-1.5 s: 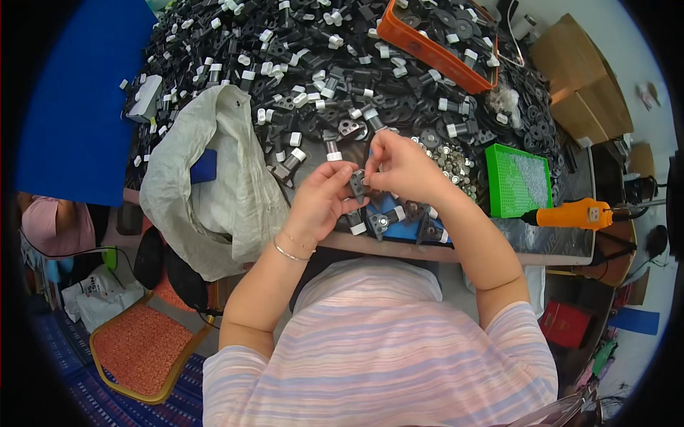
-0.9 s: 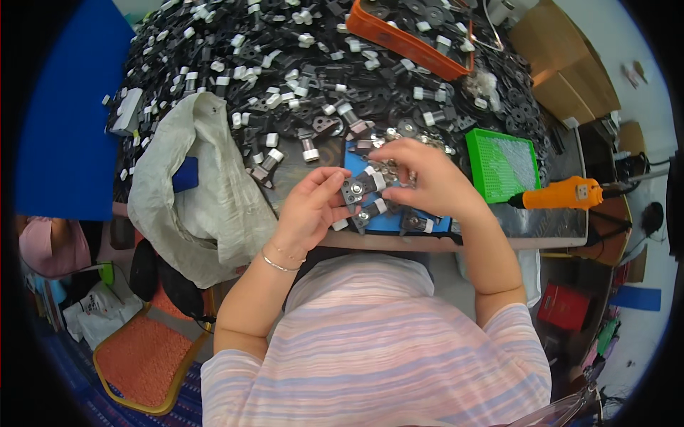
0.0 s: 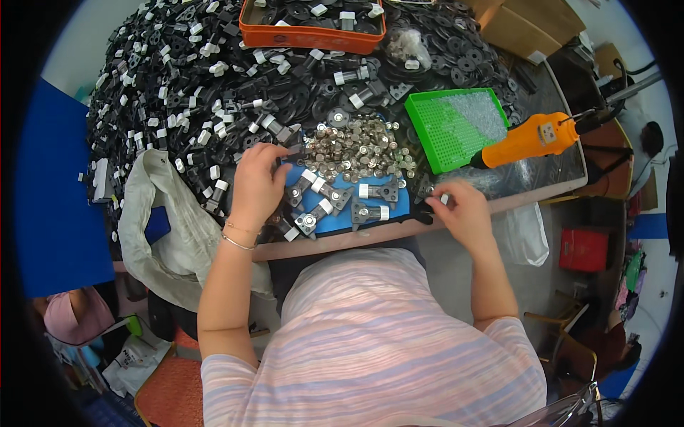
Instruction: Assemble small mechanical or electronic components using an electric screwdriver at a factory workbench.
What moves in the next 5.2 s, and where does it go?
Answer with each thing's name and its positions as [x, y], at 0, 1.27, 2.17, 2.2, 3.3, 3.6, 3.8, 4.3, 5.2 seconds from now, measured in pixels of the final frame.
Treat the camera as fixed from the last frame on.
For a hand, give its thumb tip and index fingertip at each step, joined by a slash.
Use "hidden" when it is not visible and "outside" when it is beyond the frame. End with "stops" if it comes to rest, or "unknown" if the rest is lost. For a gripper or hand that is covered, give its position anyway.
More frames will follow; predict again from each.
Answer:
orange electric screwdriver: [528, 140] [528, 140] [528, 140] [528, 140] [528, 140] [528, 140] [528, 140] [528, 140] [552, 136]
black plastic disc: hidden hidden hidden hidden hidden [359, 161] [359, 183] [377, 194] [383, 192]
left hand: [286, 167]/[286, 155] [260, 204]/[254, 195] [258, 202]/[253, 195] [258, 203]/[253, 195] [257, 208]/[251, 201] [339, 208]/[326, 180] [365, 210]/[355, 165] [379, 216]/[384, 181] [388, 209]/[383, 180]
right hand: [431, 204]/[436, 192] [345, 195]/[336, 179] [396, 188]/[392, 167] [395, 187]/[391, 166] [364, 106]/[355, 95] [376, 188]/[374, 187] [379, 211]/[380, 210] [399, 219]/[399, 215] [531, 136]/[538, 104]

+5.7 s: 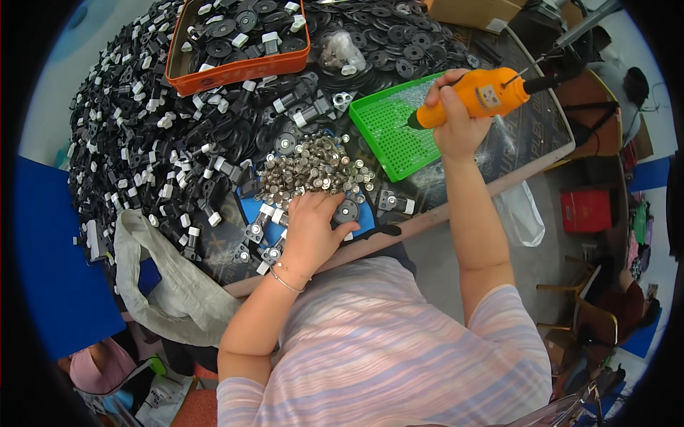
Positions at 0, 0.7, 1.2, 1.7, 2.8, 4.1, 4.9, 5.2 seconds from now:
orange electric screwdriver: [473, 97] [473, 93] [430, 165] [421, 167] [487, 129] [416, 183] [414, 179] [411, 194]
left hand: [355, 227]/[342, 199] [357, 227]/[344, 196] [357, 225]/[345, 198] [358, 226]/[346, 199] [356, 227]/[344, 200] [357, 224]/[345, 199] [357, 222]/[343, 198] [341, 220]/[336, 213]
right hand: [441, 90]/[449, 77] [441, 84]/[446, 73] [376, 182]/[382, 155] [374, 184]/[376, 158] [459, 128]/[462, 112] [357, 210]/[364, 179] [362, 205]/[364, 171] [359, 223]/[360, 186]

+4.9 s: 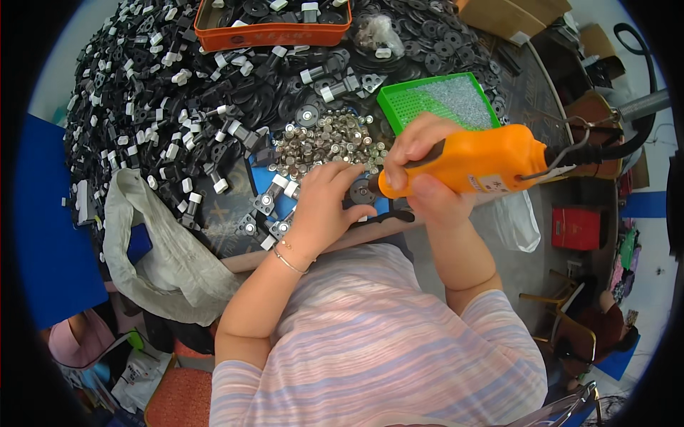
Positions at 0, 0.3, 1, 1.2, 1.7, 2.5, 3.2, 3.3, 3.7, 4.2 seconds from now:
orange electric screwdriver: [466, 162] [466, 174] [469, 183] [444, 169] [432, 165] [433, 163] [421, 167] [449, 159] [525, 136] [520, 138]
left hand: [372, 204]/[362, 178] [356, 201]/[352, 192] [360, 205]/[353, 189] [368, 209]/[361, 172] [367, 207]/[361, 181] [369, 207]/[361, 179] [368, 202]/[362, 180] [369, 208]/[363, 178] [372, 200]/[359, 175] [369, 202]/[358, 169]
right hand: [407, 181]/[409, 149] [405, 198]/[408, 162] [405, 205]/[409, 164] [378, 186]/[387, 154] [366, 186]/[377, 151] [373, 179]/[379, 154] [365, 200]/[362, 171] [404, 191]/[398, 160] [499, 132]/[499, 112] [494, 127]/[503, 117]

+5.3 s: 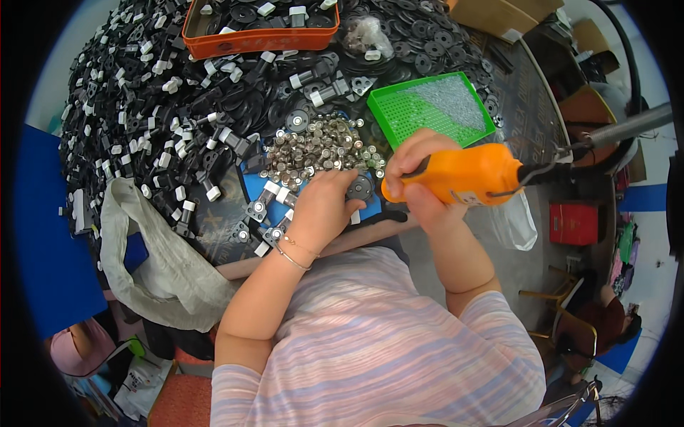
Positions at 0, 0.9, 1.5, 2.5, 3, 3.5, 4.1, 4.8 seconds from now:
orange electric screwdriver: [455, 176] [537, 152] [542, 170] [538, 184] [540, 188] [539, 188] [545, 185] [554, 178]
black bracket with white cap: [405, 193] [405, 193] [405, 193] [405, 193] [405, 193] [405, 193] [411, 195] [418, 199]
black plastic disc: hidden hidden hidden hidden [390, 215] [398, 187] [391, 187] [398, 191]
left hand: [360, 206]/[356, 176] [365, 182]/[356, 156] [372, 125]/[368, 119] [392, 182]/[398, 173] [380, 225]/[380, 223] [379, 196]/[379, 193] [386, 204]/[391, 173] [392, 209]/[396, 179]
right hand: [394, 190]/[400, 164] [542, 158]/[528, 128] [537, 167]/[536, 145] [522, 188]/[524, 159] [526, 194]/[522, 164] [517, 190]/[520, 165] [527, 191]/[530, 161] [551, 185]/[545, 152]

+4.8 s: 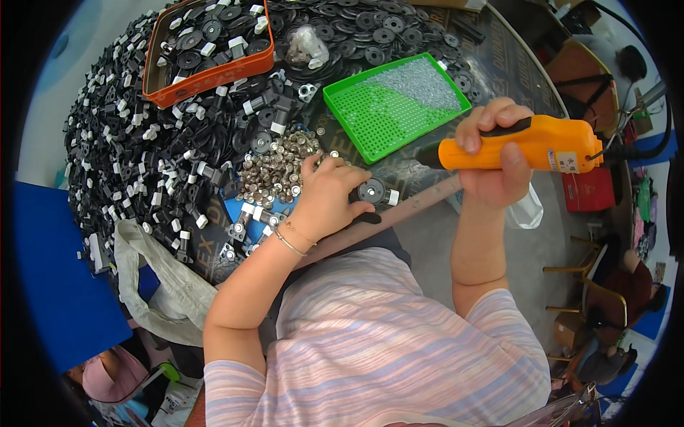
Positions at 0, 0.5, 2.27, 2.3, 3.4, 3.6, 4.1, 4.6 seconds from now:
orange electric screwdriver: [518, 146] [516, 147] [539, 156] [541, 159] [522, 167] [517, 167] [513, 160] [520, 154]
black bracket with white cap: [388, 196] [388, 196] [374, 190] [374, 190] [385, 195] [386, 196] [390, 194] [381, 195]
left hand: [368, 210]/[367, 179] [367, 207]/[367, 175] [393, 49]/[375, 38] [397, 48]/[377, 38] [359, 207]/[374, 174] [365, 209]/[369, 172] [371, 209]/[368, 172] [363, 211]/[362, 181]
right hand: [515, 157]/[501, 118] [510, 157]/[498, 118] [527, 159]/[526, 136] [529, 163]/[528, 140] [503, 179]/[500, 146] [496, 177]/[495, 142] [488, 172]/[488, 140] [487, 160]/[489, 131]

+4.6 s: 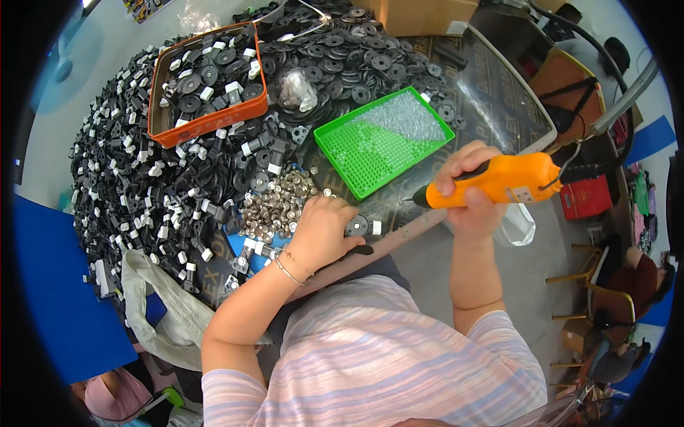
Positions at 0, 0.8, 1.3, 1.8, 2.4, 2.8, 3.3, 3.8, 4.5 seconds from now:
orange electric screwdriver: [493, 181] [447, 123] [462, 124] [433, 201] [416, 200] [454, 164] [446, 134] [447, 128] [436, 186]
right hand: [461, 191]/[463, 163] [412, 124]/[421, 107] [428, 126]/[435, 108] [385, 222]/[392, 200] [375, 233]/[370, 211] [436, 205]/[416, 168] [408, 140]/[418, 123] [415, 131]/[422, 115] [400, 210]/[395, 183]

